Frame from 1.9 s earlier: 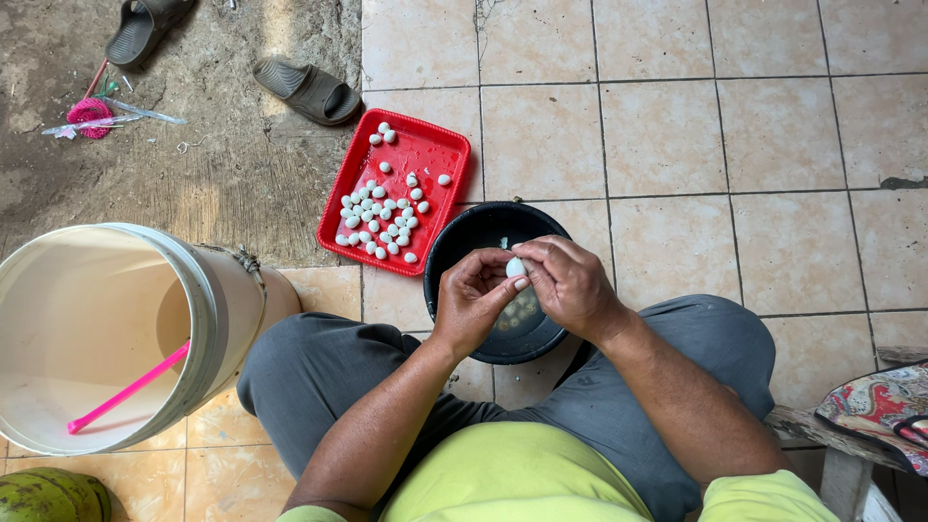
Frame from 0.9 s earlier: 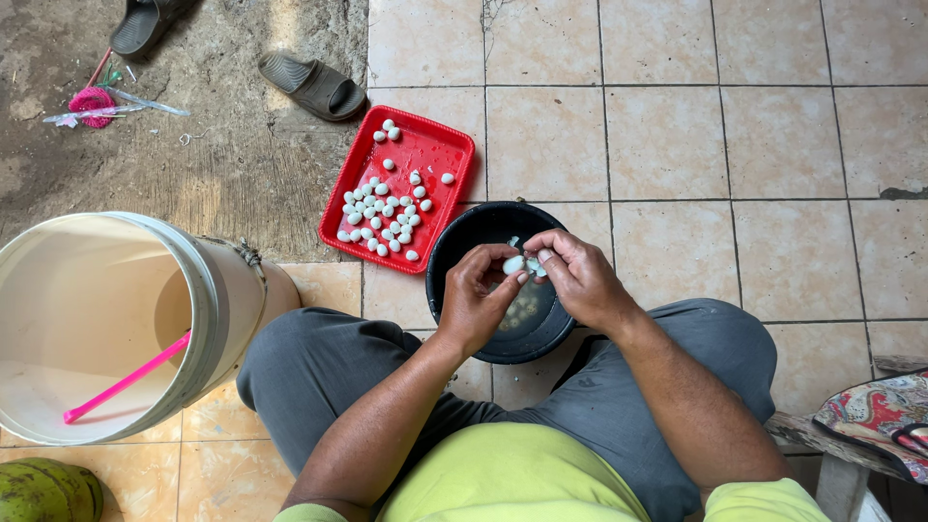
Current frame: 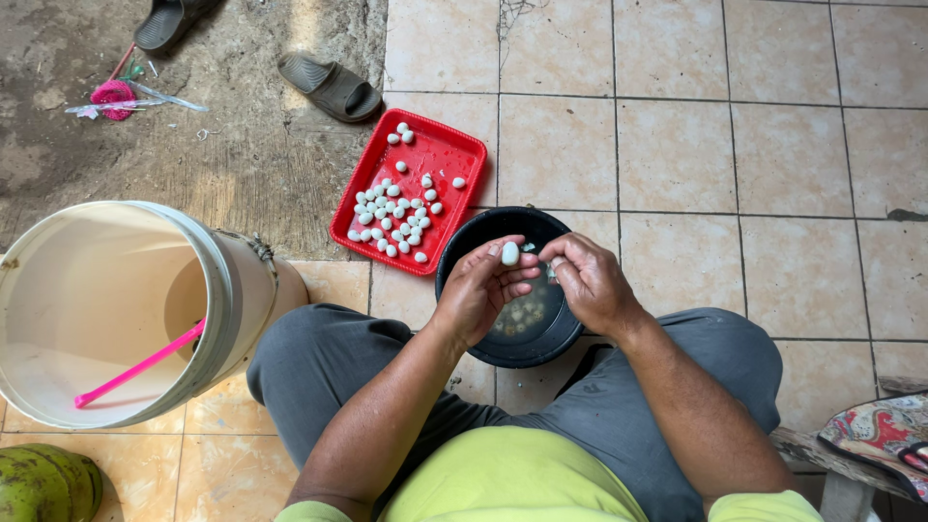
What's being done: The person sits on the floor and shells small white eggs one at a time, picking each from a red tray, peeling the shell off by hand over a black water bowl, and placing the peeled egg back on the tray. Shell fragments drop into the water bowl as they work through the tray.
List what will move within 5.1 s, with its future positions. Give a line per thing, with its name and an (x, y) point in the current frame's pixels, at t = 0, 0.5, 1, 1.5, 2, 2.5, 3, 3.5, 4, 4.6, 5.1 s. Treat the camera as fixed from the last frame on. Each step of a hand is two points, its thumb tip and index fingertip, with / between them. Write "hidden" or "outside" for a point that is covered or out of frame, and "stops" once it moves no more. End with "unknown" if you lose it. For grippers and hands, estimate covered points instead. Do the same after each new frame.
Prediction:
small white quail egg: (510, 254) (440, 209) (394, 180) (412, 161) (394, 148) stops
small quail egg: hidden hidden hidden hidden hidden hidden hidden hidden hidden (541, 252) (519, 259)
left hand: (497, 244)/(523, 239) (413, 198)/(417, 202) (411, 169)/(393, 163) (431, 172)/(425, 171) (433, 163)/(420, 155) (549, 197)/(554, 179) (502, 309)/(506, 301) (515, 294)/(518, 275) (524, 274)/(525, 263) (538, 267)/(534, 242) (516, 265)/(521, 247)
right hand: (554, 261)/(544, 259) (531, 275)/(527, 263) (518, 278)/(518, 278) (523, 297)/(521, 297) (522, 290)/(519, 290) (518, 292)/(504, 282) (539, 307)/(526, 296) (498, 283)/(484, 265) (497, 313)/(487, 299) (545, 253)/(546, 249) (540, 264)/(538, 250)

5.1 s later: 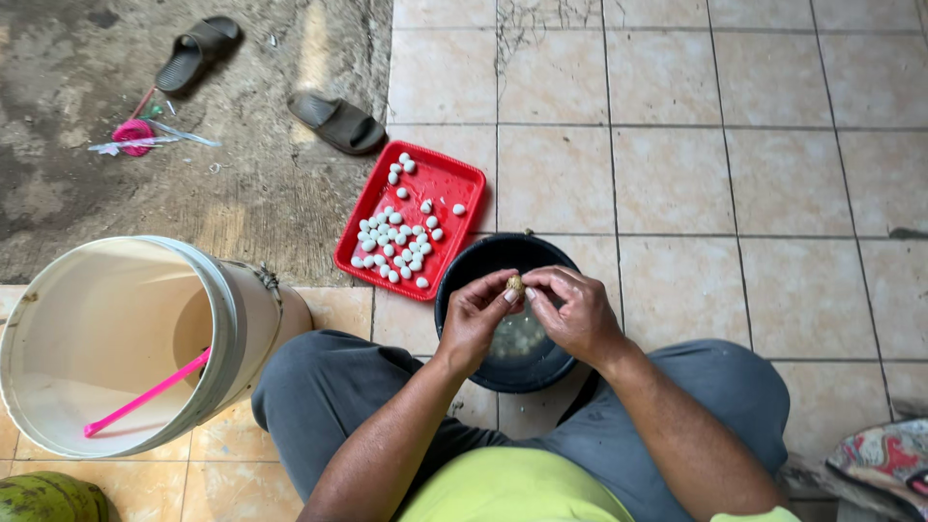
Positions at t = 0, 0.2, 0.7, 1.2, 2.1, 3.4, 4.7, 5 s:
small quail egg: (515, 286) (516, 291) (521, 295) (523, 292) (523, 296) (537, 285) (515, 293) (523, 293)
right hand: (535, 291)/(532, 277) (531, 294)/(531, 275) (545, 290)/(547, 282) (537, 299)/(536, 289) (565, 289)/(553, 285) (550, 286)/(549, 277) (528, 300)/(527, 288) (535, 292)/(533, 285)

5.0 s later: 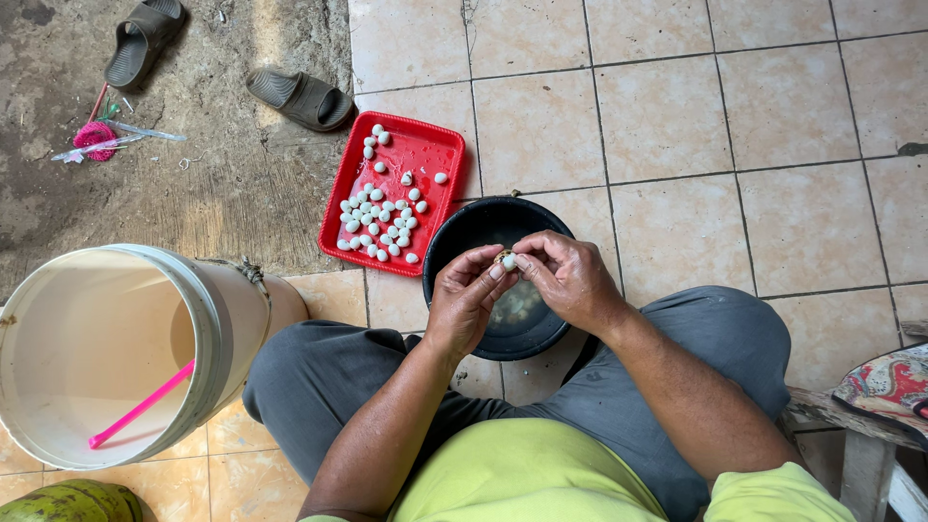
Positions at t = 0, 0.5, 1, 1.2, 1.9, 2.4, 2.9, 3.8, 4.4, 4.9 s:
left hand: (497, 267)/(500, 248) (513, 282)/(505, 258) (487, 263)/(502, 246) (489, 261)/(506, 246) (497, 269)/(509, 253) (516, 281)/(515, 252) (520, 287)/(513, 264) (509, 281)/(520, 258) (489, 261)/(498, 243) (500, 274)/(501, 255)
right hand: (518, 259)/(516, 251) (525, 259)/(519, 249) (542, 253)/(529, 249) (527, 264)/(521, 251) (522, 267)/(521, 256) (531, 259)/(527, 250) (523, 274)/(516, 261) (531, 259)/(529, 253) (527, 260)/(523, 245) (519, 261)/(512, 257)

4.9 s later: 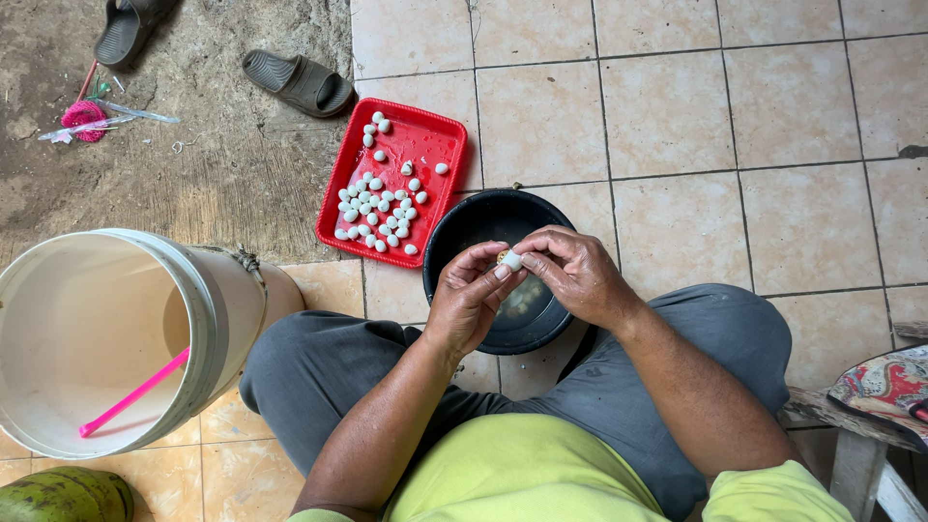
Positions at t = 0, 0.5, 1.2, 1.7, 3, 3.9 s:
left hand: (503, 268)/(504, 249) (505, 269)/(508, 249) (506, 265)/(510, 242) (521, 278)/(516, 253) (495, 259)/(493, 243) (512, 273)/(502, 254)
right hand: (523, 255)/(516, 251) (529, 253)/(524, 243) (564, 231)/(552, 225) (526, 265)/(522, 252) (515, 259)/(514, 246) (526, 256)/(523, 240)

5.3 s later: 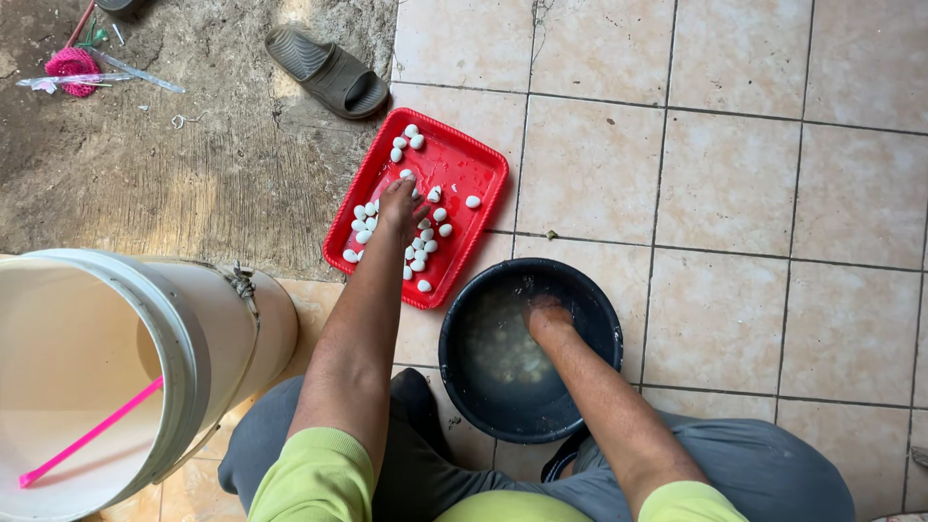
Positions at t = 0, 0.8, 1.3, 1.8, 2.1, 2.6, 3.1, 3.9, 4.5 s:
small quail egg: hidden hidden hidden hidden hidden (558, 335) (539, 350) (535, 349) (548, 372)
left hand: (418, 153)/(420, 158) (535, 327)/(540, 319) (533, 392)/(539, 374) (574, 441)/(578, 415) (567, 426)/(567, 400) (537, 358)/(531, 331) (540, 366)/(539, 339) (520, 359)/(536, 329) (544, 373)/(552, 346)
right hand: (524, 296)/(525, 295) (528, 364)/(534, 361) (516, 370)/(511, 334) (479, 392)/(474, 367) (471, 400)/(464, 369) (554, 340)/(550, 322) (559, 360)/(552, 337) (585, 358)/(577, 356) (569, 384)/(562, 368)

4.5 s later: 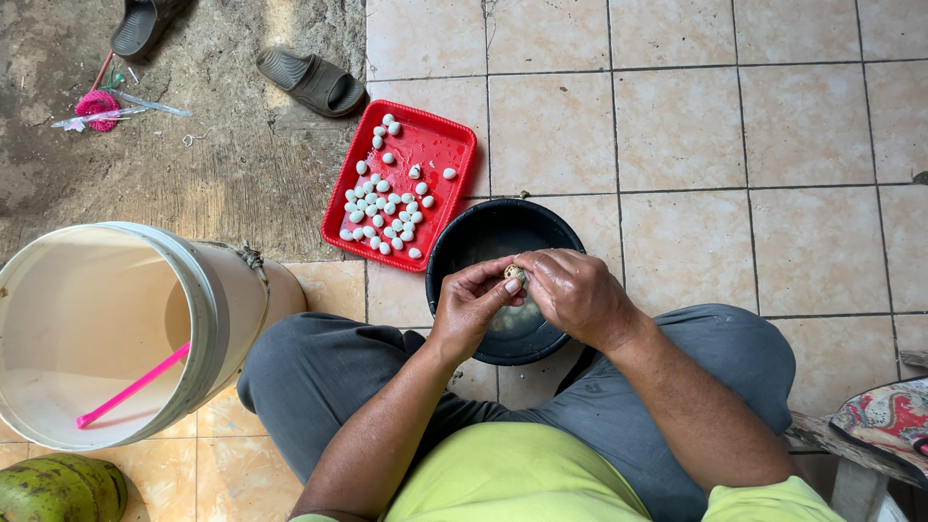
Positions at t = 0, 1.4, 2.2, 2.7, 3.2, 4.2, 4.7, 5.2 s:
small quail egg: (515, 276) (516, 272) (501, 262) (513, 272) (497, 256) (500, 262) (510, 269) (519, 274)
left hand: (514, 282)/(520, 262) (511, 285)/(515, 264) (502, 274)/(503, 247) (512, 285)/(515, 259) (495, 270)/(492, 245) (495, 272)/(494, 247) (506, 277)/(510, 252) (505, 275)/(516, 255)
right hand: (529, 275)/(521, 261) (527, 269)/(524, 255) (537, 257)/(531, 247) (529, 264)/(526, 253) (521, 264)/(525, 266) (535, 256)/(526, 246) (518, 262)/(513, 256) (527, 258)/(527, 244)

